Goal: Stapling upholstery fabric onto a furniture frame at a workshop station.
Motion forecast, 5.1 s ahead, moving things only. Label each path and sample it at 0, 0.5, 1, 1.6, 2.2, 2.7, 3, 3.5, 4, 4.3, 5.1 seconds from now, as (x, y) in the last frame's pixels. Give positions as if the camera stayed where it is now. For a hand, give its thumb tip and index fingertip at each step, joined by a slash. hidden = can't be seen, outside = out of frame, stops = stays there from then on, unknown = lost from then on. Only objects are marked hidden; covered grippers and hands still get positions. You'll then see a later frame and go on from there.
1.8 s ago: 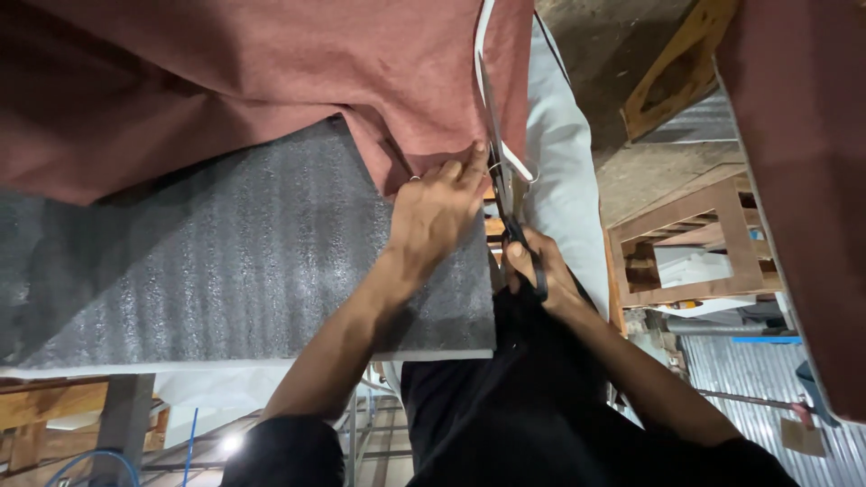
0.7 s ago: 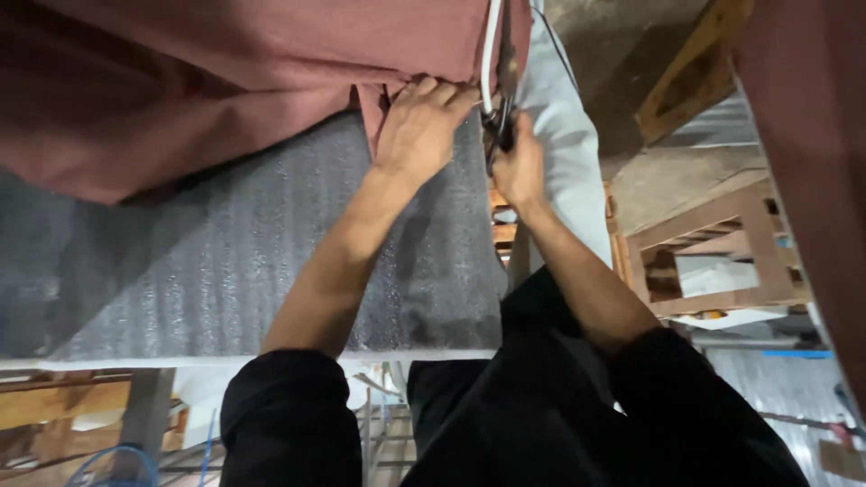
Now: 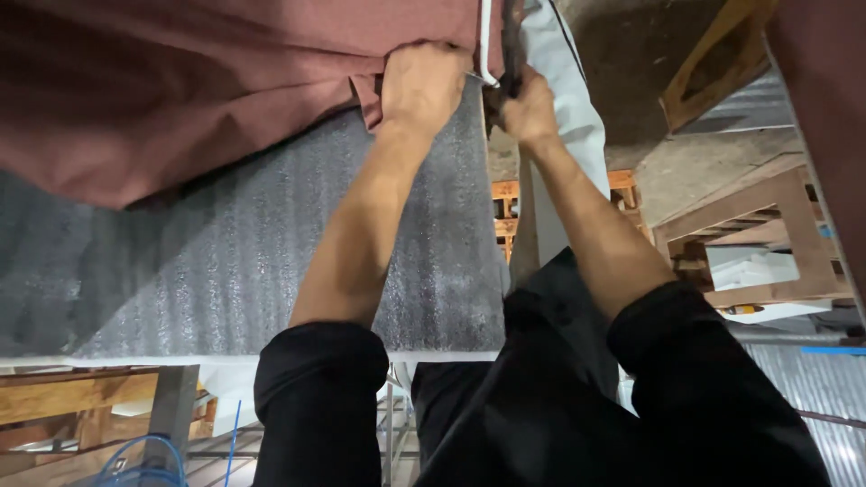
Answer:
large black scissors: (511, 51) (513, 62) (505, 66) (527, 57) (510, 90) (565, 74) (520, 240) (510, 213) (507, 181) (505, 179) (468, 125)
reddish-brown upholstery fabric with white piping: (277, 57) (246, 78) outside outside outside (230, 2) outside outside outside (241, 2) outside
left hand: (455, 69)/(458, 71) (460, 68)/(462, 66) (457, 75)/(456, 73) (462, 83)/(466, 80) (460, 90)/(464, 87) (469, 123)/(465, 120) (467, 134)/(467, 128) (471, 139)/(474, 128) (478, 147)/(481, 135) (476, 151)/(478, 140) (434, 171)/(442, 129)
right hand: (491, 93)/(498, 79) (490, 87)/(496, 81) (503, 103)/(506, 89) (511, 103)/(516, 92) (504, 119)/(510, 103) (542, 130)/(559, 123) (525, 288)/(531, 288) (524, 263)/(514, 267) (524, 253)/(507, 250) (515, 251)/(506, 250) (455, 209)/(494, 179)

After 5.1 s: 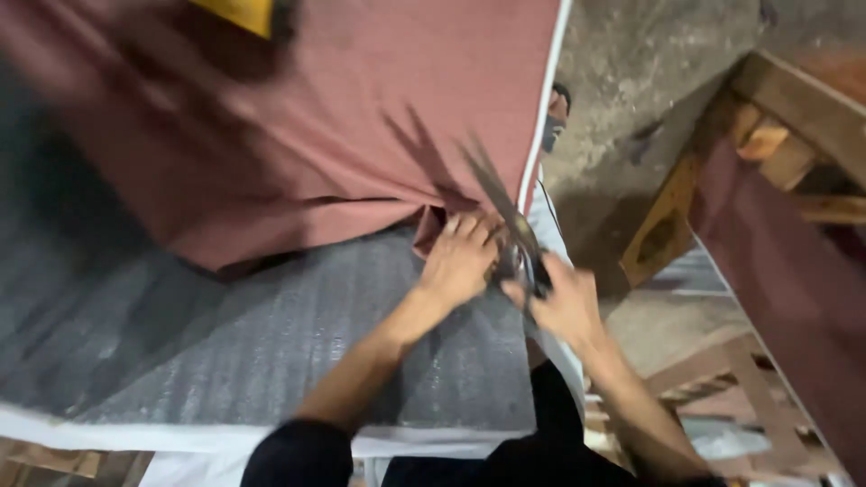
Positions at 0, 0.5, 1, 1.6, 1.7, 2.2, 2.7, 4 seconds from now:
large black scissors: (520, 230) (363, 147) (341, 143) stops
yellow pneumatic staple gun: (244, 14) (244, 14) (244, 14) (244, 14) (244, 14) (244, 14) (244, 14) (377, 318)
reddish-brown upholstery fabric with white piping: (338, 115) (306, 99) (311, 138) (295, 141) (296, 147) (340, 123) (344, 104) (259, 158)
left hand: (490, 261)/(500, 232) (325, 399)/(299, 381) (273, 234)/(271, 193) (302, 280)/(283, 234) (333, 287)/(317, 248) (503, 245)/(505, 221) (512, 227)/(502, 209) (396, 445)/(370, 419)
right hand: (507, 288)/(535, 270) (418, 196)/(405, 158) (443, 256)/(434, 234) (448, 264)/(439, 226) (509, 225)/(500, 207) (515, 240)/(514, 229) (517, 232)/(520, 222) (403, 296)/(380, 279)

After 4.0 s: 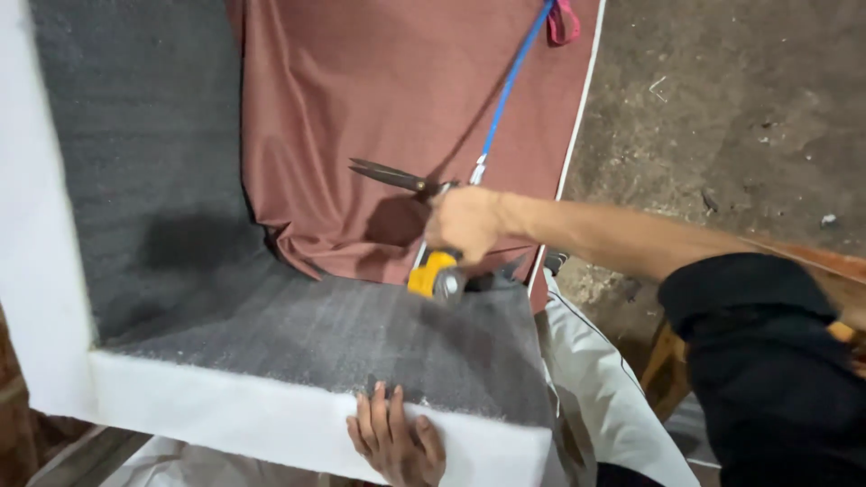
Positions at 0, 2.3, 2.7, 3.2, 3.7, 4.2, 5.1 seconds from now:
yellow pneumatic staple gun: (438, 264) (590, 292) stops
reddish-brown upholstery fabric with white piping: (406, 129) (406, 129) (406, 129) (541, 196) (541, 183) (541, 194) (547, 244)
left hand: (418, 410)/(397, 386) (502, 392)/(495, 385) (572, 400)/(561, 379) (558, 371)/(539, 344) (539, 315)/(539, 294) (542, 317)/(537, 296) (551, 307)/(547, 303)
right hand: (458, 260)/(445, 240) (605, 397)/(590, 389) (621, 468)/(603, 444) (531, 319)/(535, 303) (530, 296)/(528, 285) (547, 306)/(548, 304) (527, 247)/(525, 230)

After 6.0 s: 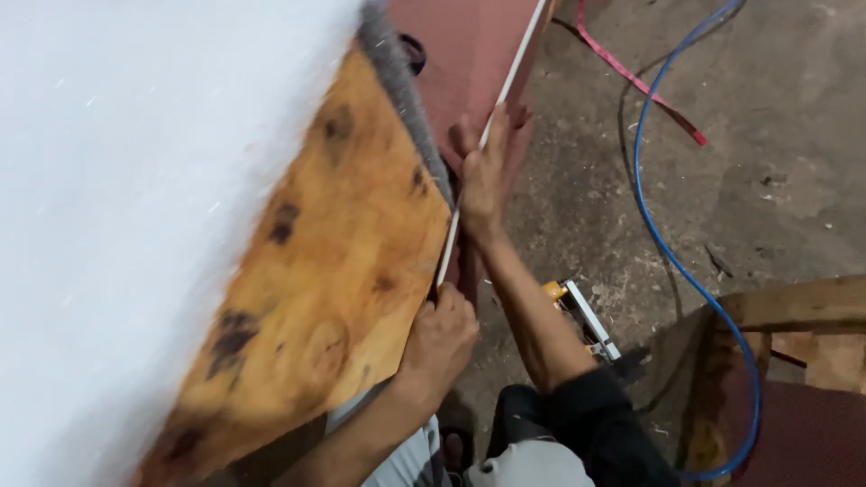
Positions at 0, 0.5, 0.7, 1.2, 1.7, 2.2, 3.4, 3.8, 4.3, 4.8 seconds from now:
yellow pneumatic staple gun: (579, 318) (565, 321) (560, 320) (532, 289) (531, 271) (522, 287) (522, 360) stops
reddish-brown upholstery fabric with white piping: (474, 68) (464, 91) (462, 102) (435, 104) (447, 99) (468, 98) (464, 138) (467, 140) (481, 184) (486, 185)
left hand: (458, 323)/(449, 310) (452, 326)/(446, 317) (453, 327)/(446, 313) (449, 330)/(445, 318) (448, 331)/(444, 321) (445, 329)/(439, 320) (436, 323)/(456, 291) (427, 340)/(436, 311) (447, 332)/(465, 297) (450, 327)/(450, 296)
right hand: (472, 144)/(493, 112) (545, 342)/(569, 315) (548, 330)/(568, 299) (527, 308)/(513, 295) (523, 289)/(507, 277) (517, 300)/(507, 299) (434, 332)/(437, 332) (431, 342)/(427, 345) (456, 346)/(459, 340) (462, 330)/(473, 318)

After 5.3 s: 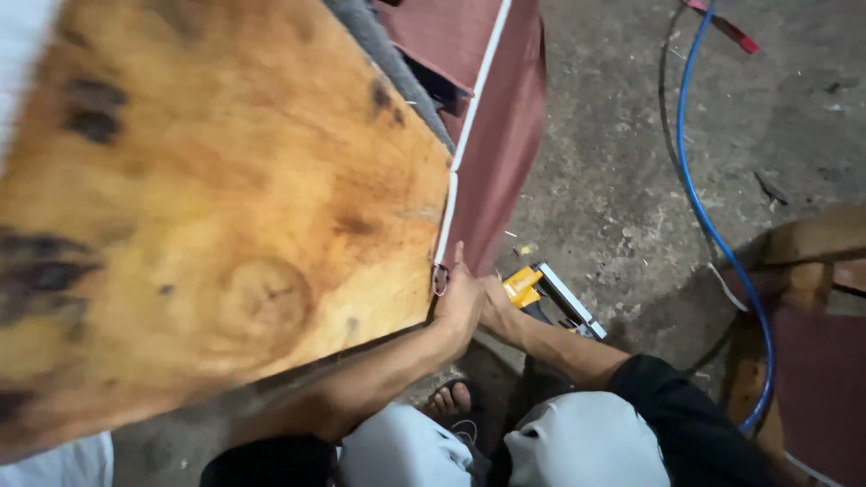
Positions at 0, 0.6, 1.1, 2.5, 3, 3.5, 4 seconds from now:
yellow pneumatic staple gun: (548, 300) (548, 300) (548, 300) (497, 295) (494, 299) (506, 302) (491, 270)
reddish-brown upholstery fabric with white piping: (487, 101) (495, 108) (493, 134) (473, 120) (469, 113) (494, 105) (497, 91)
left hand: (459, 293)/(455, 278) (441, 281)/(439, 265) (451, 298)/(449, 283) (447, 321)/(466, 284) (437, 325)/(437, 300) (458, 275)/(477, 228) (433, 290)/(434, 259)
right hand: (456, 294)/(456, 295) (448, 300)/(434, 303) (453, 302)/(452, 294) (504, 287)/(501, 293) (500, 292)/(503, 307) (516, 302)/(512, 308) (506, 277)/(490, 270)

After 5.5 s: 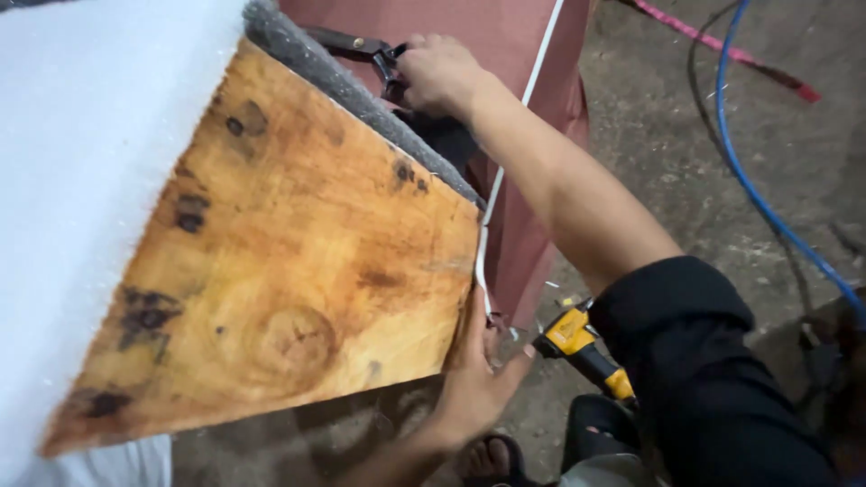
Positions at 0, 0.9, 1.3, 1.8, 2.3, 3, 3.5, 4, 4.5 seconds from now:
large black scissors: (363, 47) (553, 385) (531, 409) (515, 389) (494, 378) (500, 363) (495, 353) (494, 348) (518, 353)
reddish-brown upholstery fabric with white piping: (521, 81) (546, 176) (555, 181) (556, 165) (541, 162) (540, 158) (539, 156) (535, 156) (532, 154)
left hand: (527, 349)/(476, 281) (507, 323)/(507, 277) (500, 328)/(497, 310) (509, 331)/(511, 308) (502, 333)/(505, 310) (504, 337)/(509, 299) (505, 338)/(510, 298) (506, 330)/(504, 302) (507, 301)/(509, 251)
right hand: (412, 84)/(408, 68) (573, 433)/(559, 438) (570, 463)/(533, 470) (545, 450)/(502, 457) (517, 437)/(478, 441) (515, 418)/(480, 429) (487, 400)/(484, 419) (487, 404)/(488, 424) (533, 406)/(508, 414)

